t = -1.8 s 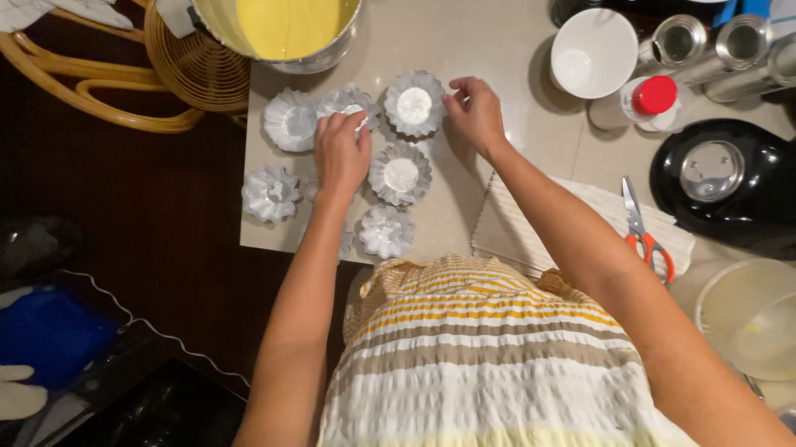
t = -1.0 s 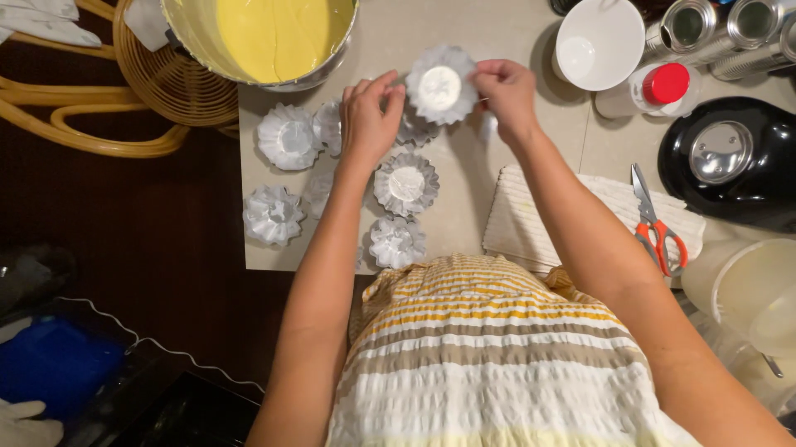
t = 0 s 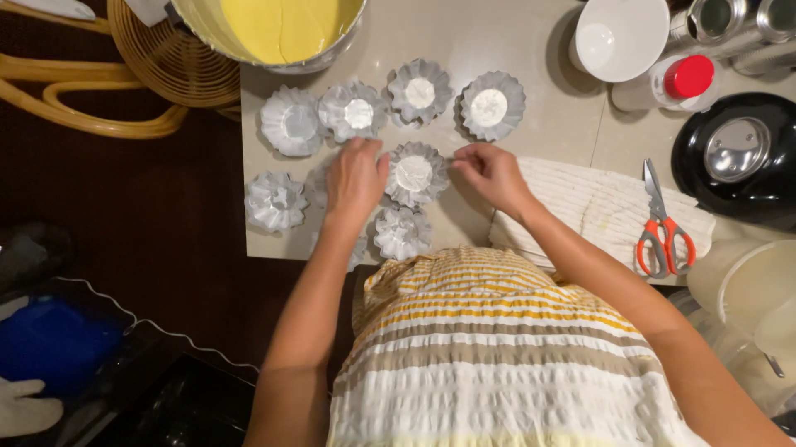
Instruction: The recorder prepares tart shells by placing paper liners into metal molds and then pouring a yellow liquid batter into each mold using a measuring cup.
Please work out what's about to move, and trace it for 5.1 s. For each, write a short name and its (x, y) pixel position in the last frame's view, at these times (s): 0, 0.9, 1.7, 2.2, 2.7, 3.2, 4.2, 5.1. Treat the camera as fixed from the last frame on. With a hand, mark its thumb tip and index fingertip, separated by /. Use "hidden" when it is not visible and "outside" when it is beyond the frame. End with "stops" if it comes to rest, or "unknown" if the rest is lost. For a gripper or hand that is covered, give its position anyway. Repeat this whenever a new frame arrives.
fluted metal tart mold: (414, 174) (492, 140) (589, 108) stops
fluted metal tart mold: (292, 122) (292, 122) (292, 122) (275, 103) (407, 150) (646, 163) (637, 122) (637, 122)
fluted tart mold with liner: (335, 173) (335, 173) (335, 173) (335, 173) (335, 173) (335, 173) (335, 173) (376, 159)
left hand: (385, 154)/(378, 141) (378, 164)/(371, 147) (333, 124)/(322, 111) (256, 108)/(245, 101) (377, 148)/(372, 135) (547, 177)/(556, 151) (464, 196)/(468, 183) (356, 155)/(351, 145)
right hand: (459, 162)/(463, 154) (517, 147)/(518, 139) (564, 139)/(579, 129) (436, 160)/(435, 156) (451, 158)/(454, 137) (650, 178)/(651, 176) (543, 183)/(543, 175) (399, 172)/(411, 168)

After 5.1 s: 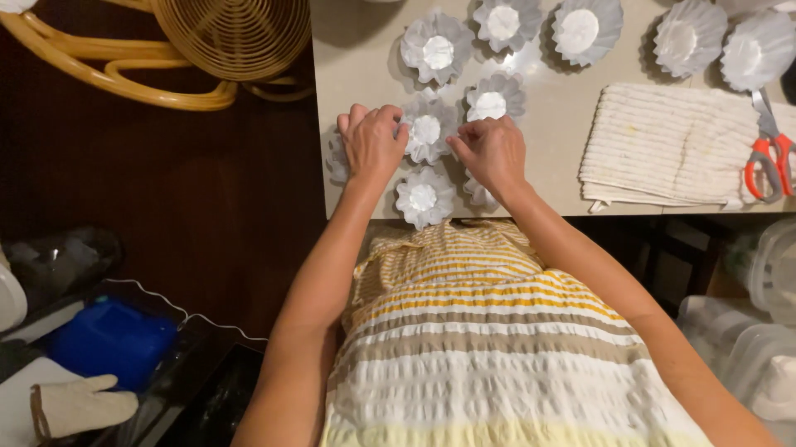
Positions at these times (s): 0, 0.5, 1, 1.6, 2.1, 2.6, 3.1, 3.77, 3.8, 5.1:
fluted tart mold with liner: (427, 130) (425, 131) (426, 130) (352, 62) (367, 38) stops
fluted tart mold with liner: hidden hidden hidden (431, 134) (418, 110) (402, 90) stops
fluted tart mold with liner: (338, 158) (338, 158) (338, 158) (338, 158) (371, 159) (364, 160) (364, 166) (468, 122) (492, 116) (570, 86)
fluted tart mold with liner: hidden hidden hidden hidden hidden hidden hidden (371, 163) (370, 163) (443, 116)
fluted tart mold with liner: (478, 190) (478, 190) (478, 190) (478, 190) (478, 190) (478, 190) (478, 190) (478, 190) (478, 190) (493, 167)
left hand: (404, 127)/(399, 116) (406, 130)/(399, 106) (414, 128)/(399, 99) (335, 64)/(321, 60) (357, 155)/(343, 138) (348, 165)/(338, 152) (355, 173)/(338, 162) (363, 174)/(343, 158) (363, 173)/(344, 157) (409, 115)/(408, 94)
right hand: (452, 141)/(464, 136) (447, 136)/(462, 126) (457, 127)/(464, 127) (449, 128)/(451, 97) (446, 109)/(454, 83) (394, 167)/(398, 155) (387, 160)/(398, 156) (504, 124)/(507, 123) (522, 120)/(526, 118) (507, 166)/(518, 160)

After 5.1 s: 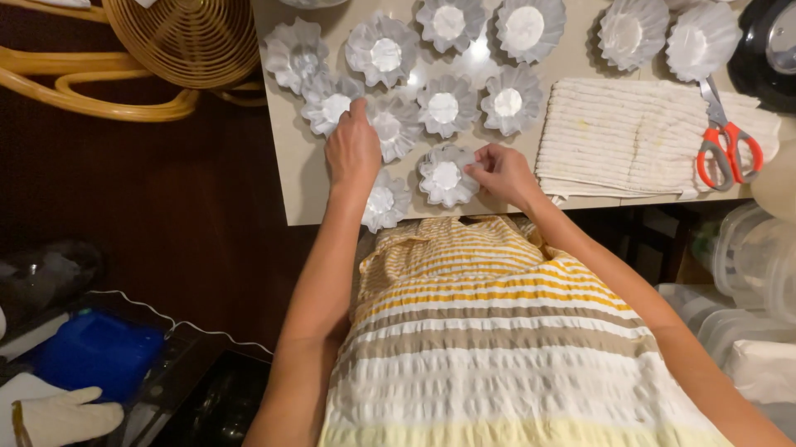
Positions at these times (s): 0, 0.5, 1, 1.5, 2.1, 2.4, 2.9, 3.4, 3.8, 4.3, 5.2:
fluted tart mold with liner: (448, 175) (471, 164) (465, 163) (465, 164) (463, 168) (466, 169) (527, 142) (523, 152) stops
fluted tart mold with liner: hidden hidden hidden hidden hidden hidden (464, 169) (463, 174) (456, 177) (457, 184) (452, 197)
left hand: (364, 126)/(361, 105) (436, 172)/(435, 152) (444, 178)/(441, 156) (442, 178)/(439, 158) (441, 159)/(439, 151) (439, 157)/(438, 154) (447, 159)/(438, 149) (445, 157)/(441, 152) (437, 166)/(439, 161) (440, 169)/(444, 166) (452, 180)/(448, 177)
right hand: (466, 171)/(478, 165) (497, 160)/(507, 158) (487, 162)/(496, 153) (483, 164)/(496, 146) (474, 154)/(482, 138) (478, 153)/(485, 143) (548, 139)/(554, 134) (541, 151)/(554, 143) (486, 150)/(482, 142) (466, 164)/(463, 154) (464, 175)/(463, 172)

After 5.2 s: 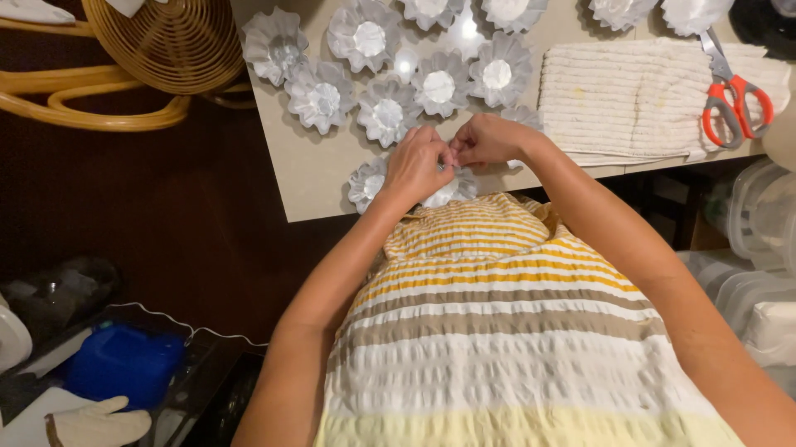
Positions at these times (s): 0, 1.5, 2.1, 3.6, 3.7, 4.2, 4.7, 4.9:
fluted tart mold with liner: (320, 96) (320, 96) (320, 96) (320, 96) (320, 96) (320, 96) (357, 94) (345, 96)
fluted tart mold with liner: (450, 186) (473, 148) stops
fluted tart mold with liner: (367, 185) (380, 192) (403, 191) (712, 116) (709, 125) (669, 109) (633, 103) (639, 100)
fluted tart mold with liner: hidden hidden (366, 205) (453, 193) stops
left hand: (448, 168)/(444, 166) (336, 196)/(326, 188) (365, 192)/(383, 190) (407, 232)/(404, 231) (411, 216)/(406, 215) (376, 144)/(372, 129) (378, 126)/(373, 120) (366, 125)/(362, 119)
right hand: (461, 163)/(459, 160) (383, 176)/(375, 163) (400, 175)/(394, 160) (704, 127)/(707, 116) (700, 133)/(710, 107) (671, 125)/(669, 117) (643, 113)/(645, 115) (648, 109)/(648, 103)

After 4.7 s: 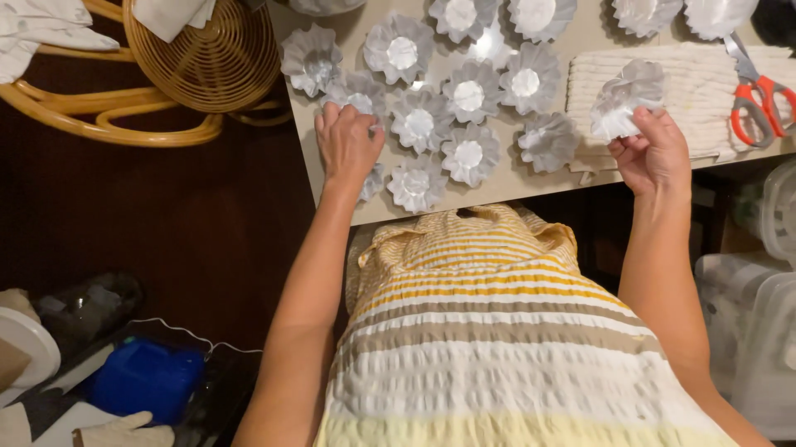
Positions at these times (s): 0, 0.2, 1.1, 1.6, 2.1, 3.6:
fluted metal tart mold: (540, 15) (540, 15) (540, 15) (540, 15) (512, 5) hidden
fluted tart mold with liner: (422, 120) (422, 120) (407, 116) (398, 114) (396, 120) (400, 128)
fluted tart mold with liner: (628, 99) (633, 96) (589, 88) (578, 88) (560, 3) (560, 3)
left hand: (378, 128)/(373, 122) (366, 127)/(362, 122) (416, 133)/(416, 120) (419, 131)/(419, 116) (414, 131)/(413, 114) (411, 157)/(408, 140)
right hand: (639, 110)/(643, 112) (645, 106)/(645, 101) (612, 93)/(619, 96) (601, 96)/(606, 98) (535, 12)/(540, 12) unknown

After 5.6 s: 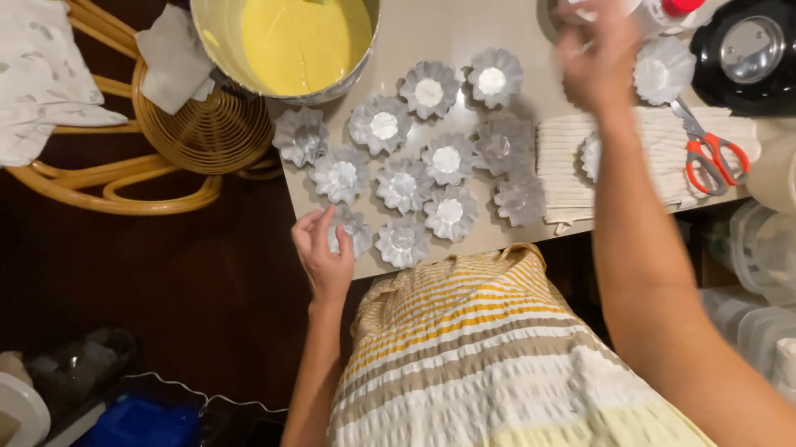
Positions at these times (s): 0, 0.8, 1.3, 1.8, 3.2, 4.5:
fluted tart mold with liner: (347, 233) (355, 219) (364, 253) stops
metal measuring cup: hidden hidden hidden hidden (269, 73) (310, 81)
left hand: (340, 229)/(333, 209) (390, 213)/(379, 195) (352, 161)/(290, 136) (339, 163)/(274, 120) (351, 169)/(289, 116) (326, 179)/(273, 130)

